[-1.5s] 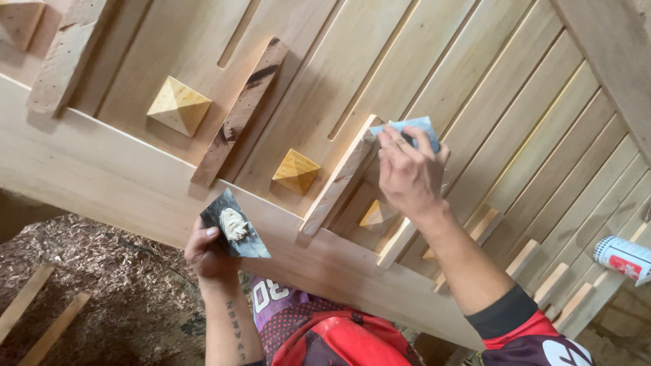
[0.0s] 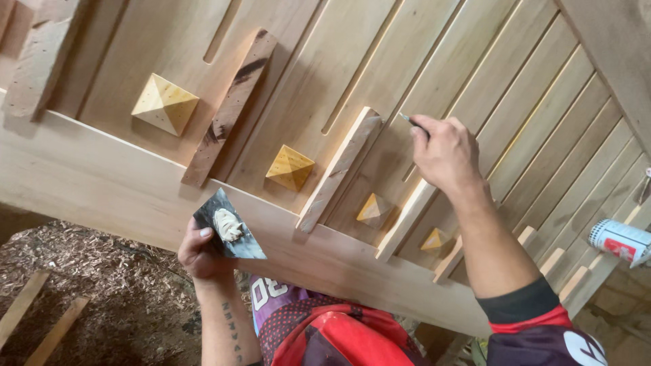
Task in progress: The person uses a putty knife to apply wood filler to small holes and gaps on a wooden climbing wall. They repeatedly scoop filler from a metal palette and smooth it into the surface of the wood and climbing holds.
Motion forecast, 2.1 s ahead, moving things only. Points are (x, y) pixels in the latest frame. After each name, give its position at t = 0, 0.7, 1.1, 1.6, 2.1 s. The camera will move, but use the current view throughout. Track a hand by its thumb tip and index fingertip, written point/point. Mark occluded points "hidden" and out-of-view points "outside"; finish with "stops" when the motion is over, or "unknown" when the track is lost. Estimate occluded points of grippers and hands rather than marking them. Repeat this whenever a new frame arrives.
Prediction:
metal palette with a blob of filler: (228, 226) (224, 223) (325, 230) (398, 323) (443, 350)
flat metal putty scraper: (413, 123) (413, 158) (419, 263) outside outside
left hand: (202, 232)/(213, 200) (198, 229)/(208, 196) (295, 240)/(305, 217) (379, 325)/(390, 308) (428, 350)/(435, 337)
right hand: (412, 130)/(409, 118) (418, 166)/(410, 156) (467, 259)/(422, 231) outside/(439, 339) outside

